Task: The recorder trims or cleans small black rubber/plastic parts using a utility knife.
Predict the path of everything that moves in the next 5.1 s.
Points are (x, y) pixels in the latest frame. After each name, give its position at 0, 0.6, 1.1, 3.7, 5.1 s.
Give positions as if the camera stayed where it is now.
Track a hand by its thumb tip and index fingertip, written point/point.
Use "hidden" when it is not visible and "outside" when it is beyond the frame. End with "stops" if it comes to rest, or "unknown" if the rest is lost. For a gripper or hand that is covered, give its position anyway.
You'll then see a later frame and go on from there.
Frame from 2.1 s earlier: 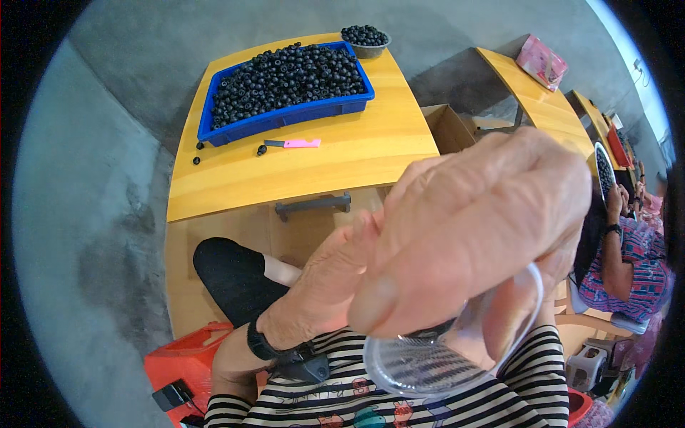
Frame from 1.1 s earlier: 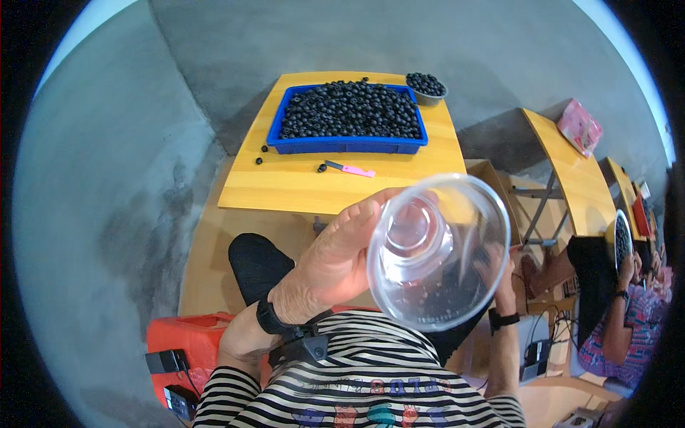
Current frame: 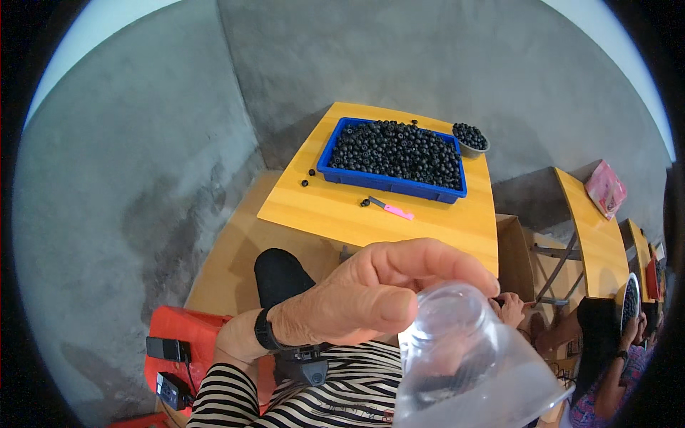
clear plastic cup: (466, 364) (457, 365) (425, 354) (406, 366) (394, 329)
left hand: (396, 313)/(485, 275) (370, 304)/(496, 243) (349, 300)/(451, 265) (323, 313)/(453, 257) (311, 265)/(412, 228)

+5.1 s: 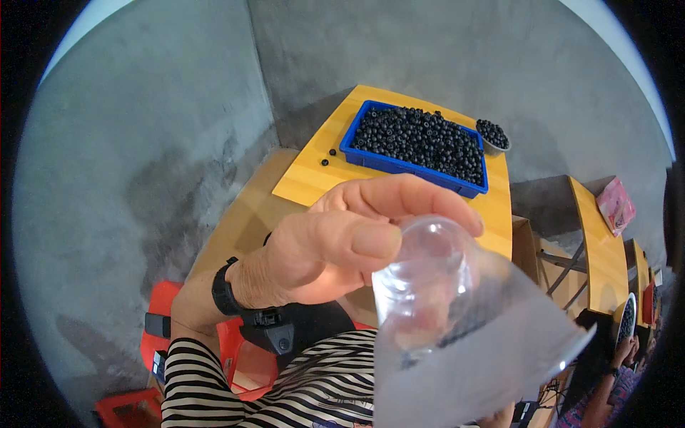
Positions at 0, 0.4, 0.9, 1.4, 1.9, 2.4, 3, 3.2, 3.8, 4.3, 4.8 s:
clear plastic cup: (455, 321) (485, 348) (555, 367) (574, 380) (413, 264) (379, 68) (504, 65) (505, 70) (482, 94) (476, 112) (477, 113)
left hand: (376, 243)/(472, 214) (402, 287)/(507, 235) (564, 339)/(559, 252) unknown
right hand: (500, 300)/(507, 298) (503, 301)/(510, 300) (501, 300)/(510, 299) (502, 300)/(510, 299) (502, 301)/(510, 300) (519, 275)/(517, 273) (541, 228)/(539, 229) (523, 231)/(523, 229) (518, 229)/(521, 226) (515, 234)/(518, 230) (513, 235)/(516, 228)

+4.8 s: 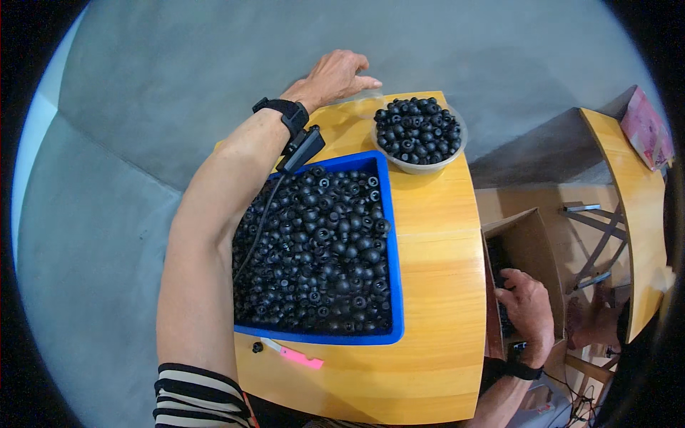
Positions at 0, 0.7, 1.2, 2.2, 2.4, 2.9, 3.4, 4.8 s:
left hand: (372, 81)/(361, 70) (307, 157)/(310, 142) (301, 180)/(301, 176) (287, 172)/(286, 170) (268, 151)/(271, 148) (254, 229)/(262, 215) (260, 201)/(268, 176) (248, 214)/(253, 187)
right hand: (502, 293)/(508, 274) (498, 294)/(504, 276) (498, 293)/(502, 278) (495, 298)/(503, 287) (502, 296)/(508, 284) (508, 298)/(514, 284) (522, 304)/(529, 286) (511, 296)/(517, 277)

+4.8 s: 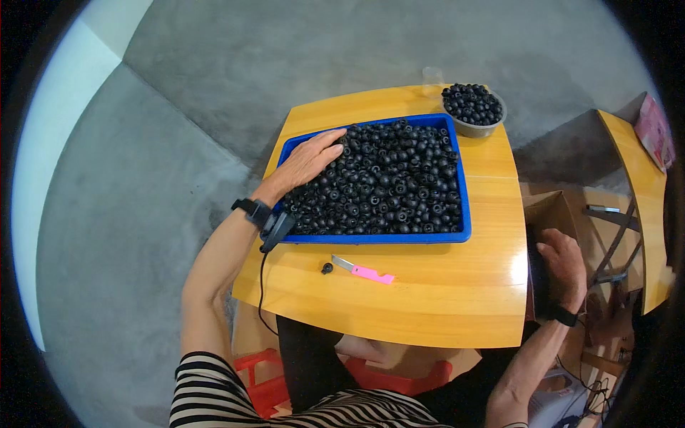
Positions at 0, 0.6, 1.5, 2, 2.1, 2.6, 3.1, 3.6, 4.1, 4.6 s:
left hand: (338, 150)/(340, 133) (382, 122)/(372, 118) (430, 125)/(423, 117) (420, 146)/(419, 129) (451, 157)/(453, 135) (445, 185)/(452, 157) (406, 133)/(399, 114) (386, 160)/(381, 139) (367, 210)/(367, 176) (349, 214)/(351, 190)

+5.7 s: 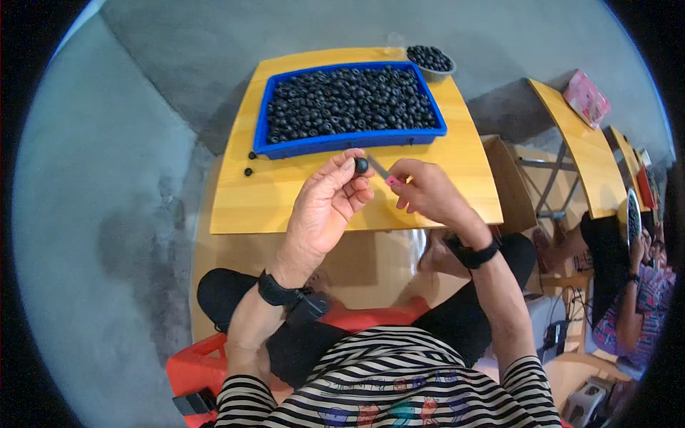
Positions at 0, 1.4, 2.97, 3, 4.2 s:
pink utility knife: (390, 179) (442, 229) (434, 261) (433, 262) (429, 284)
small black round part: (361, 165) (410, 250) (414, 262) (413, 262) (416, 270)
left hand: (345, 165)/(358, 156) (394, 243)/(405, 236) (406, 252)/(419, 237) (406, 252)/(419, 238) (411, 262)/(415, 263)
right hand: (393, 185)/(394, 184) (422, 240)/(419, 241) (441, 254)/(424, 258) (441, 254)/(423, 261) (436, 263)/(419, 292)

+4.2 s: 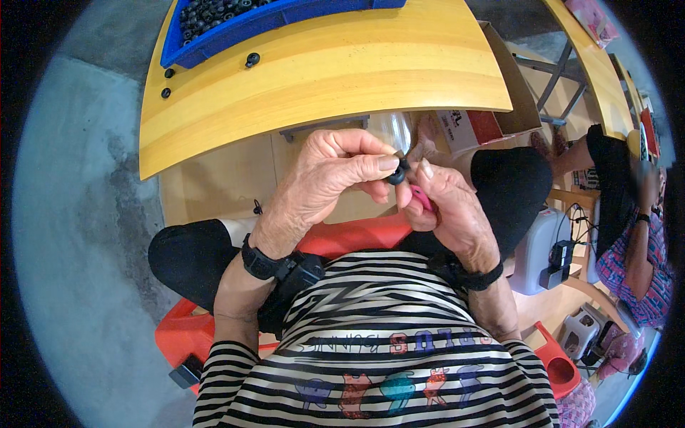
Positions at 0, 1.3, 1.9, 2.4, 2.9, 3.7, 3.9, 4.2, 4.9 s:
pink utility knife: (418, 193) (435, 155) (437, 167) (435, 172) (437, 164) (427, 190) (427, 187) (424, 184) (423, 180)
small black round part: (396, 172) (406, 166) (412, 169) (409, 180) (412, 173) (407, 168) stops
left hand: (387, 161)/(395, 161) (389, 159)/(400, 150) (398, 168)/(407, 153) (394, 164)/(405, 156) stops
right hand: (427, 160)/(405, 205) (427, 162)/(419, 158) (416, 177)/(417, 160) (410, 182)/(420, 179) (418, 173)/(417, 166) (419, 197)/(426, 163) (420, 194)/(427, 160) stops

